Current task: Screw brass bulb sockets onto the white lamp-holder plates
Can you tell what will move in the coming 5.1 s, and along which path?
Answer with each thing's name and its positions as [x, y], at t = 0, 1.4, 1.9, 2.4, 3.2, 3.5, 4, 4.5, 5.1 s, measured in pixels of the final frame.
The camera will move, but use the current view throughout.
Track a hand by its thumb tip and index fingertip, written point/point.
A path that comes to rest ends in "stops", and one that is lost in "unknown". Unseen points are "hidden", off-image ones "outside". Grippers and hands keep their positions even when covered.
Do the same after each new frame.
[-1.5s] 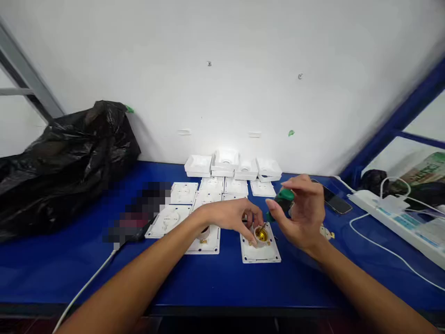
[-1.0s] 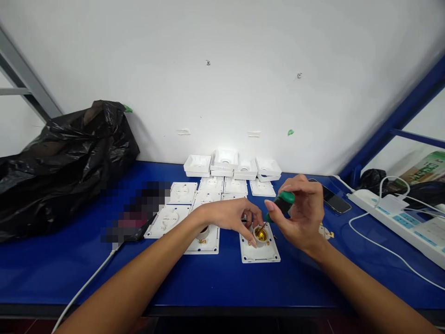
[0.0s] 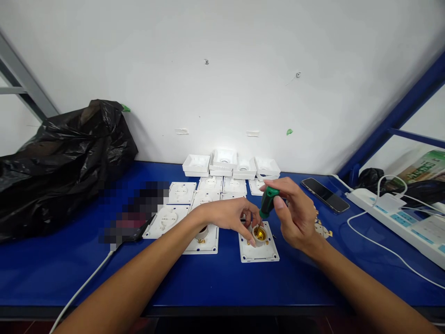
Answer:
green and black screwdriver: [268, 204] [271, 203] [279, 205] [274, 205] [269, 203] stops
right hand: [271, 200]/[265, 185] [264, 203]/[266, 186] [261, 204]/[272, 193] [267, 204]/[266, 192] [266, 204]/[263, 188] [265, 203]/[266, 188] [267, 198]/[267, 184] [276, 197]/[269, 180] [279, 197]/[264, 183]

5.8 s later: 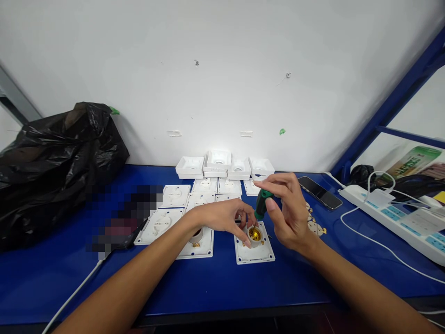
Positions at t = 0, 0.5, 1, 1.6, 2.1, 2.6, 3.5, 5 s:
green and black screwdriver: [261, 204] [259, 204] [259, 204] [260, 204] [280, 181] [275, 197] [293, 184] [286, 187]
left hand: [254, 253]/[249, 233] [254, 252]/[246, 233] [253, 251]/[246, 234] [253, 250]/[247, 233] [255, 260]/[253, 234] [255, 256]/[263, 237] [263, 230]/[264, 224] [260, 226]/[254, 226]
right hand: [266, 201]/[255, 187] [262, 202]/[254, 188] [262, 204]/[252, 186] [257, 205]/[251, 189] [274, 176]/[272, 165] [267, 193]/[264, 182] [301, 172]/[302, 160] [290, 178]/[292, 165]

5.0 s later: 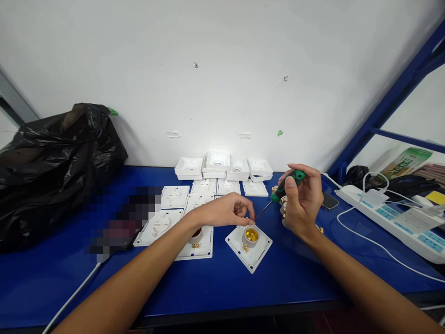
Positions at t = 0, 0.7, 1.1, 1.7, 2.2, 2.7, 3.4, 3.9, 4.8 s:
green and black screwdriver: [284, 187] [286, 187] [294, 185] [281, 196] [277, 201] [272, 203] [267, 206] stops
left hand: [258, 226]/[253, 226] [258, 224]/[254, 223] [258, 247]/[256, 227] [258, 267]/[245, 233] [257, 263]/[253, 237] [257, 263]/[246, 231] stops
right hand: [287, 179]/[289, 167] [290, 179]/[293, 166] [302, 174]/[302, 164] [286, 186]/[284, 176] [278, 193]/[276, 182] [273, 197]/[271, 183] [264, 206]/[261, 188] [261, 210]/[260, 188] [257, 209]/[261, 189]

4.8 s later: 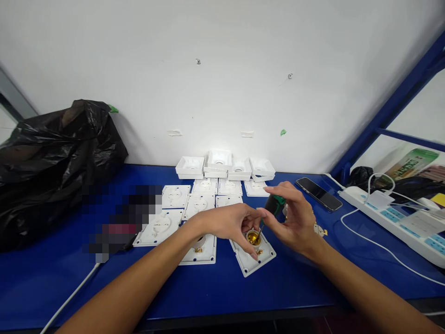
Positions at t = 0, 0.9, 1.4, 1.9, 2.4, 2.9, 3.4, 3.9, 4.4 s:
right hand: [261, 210]/[266, 190] [255, 222]/[263, 195] [255, 217]/[264, 193] [258, 215]/[265, 191] [264, 212]/[261, 189] [260, 217]/[265, 191] [262, 212]/[271, 188] [262, 208]/[267, 185] [265, 208]/[263, 187]

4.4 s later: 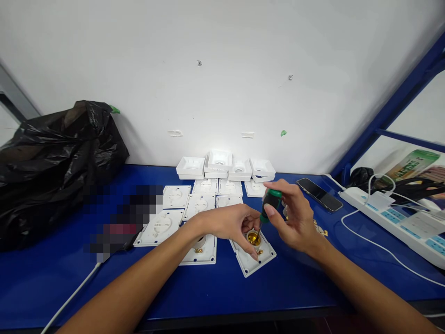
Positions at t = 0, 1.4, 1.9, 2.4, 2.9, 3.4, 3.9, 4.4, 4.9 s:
right hand: [265, 208]/[263, 187] [264, 204]/[270, 186] [264, 207]/[262, 185] [263, 204]/[261, 187] [264, 206]/[262, 180] [260, 204]/[267, 187] [261, 206]/[262, 185] [267, 205]/[264, 179] [273, 203]/[267, 181]

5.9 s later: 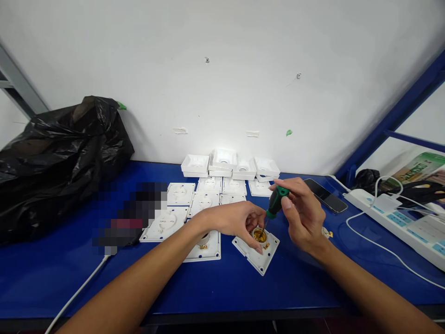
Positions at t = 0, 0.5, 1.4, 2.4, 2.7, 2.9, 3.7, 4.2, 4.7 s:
right hand: [284, 202]/[277, 184] [288, 184]/[277, 185] [267, 202]/[276, 185] [270, 197]/[274, 180] [278, 201]/[274, 179] [271, 200]/[273, 179] [278, 199]/[271, 179] [275, 200]/[277, 172] [274, 200]/[283, 173]

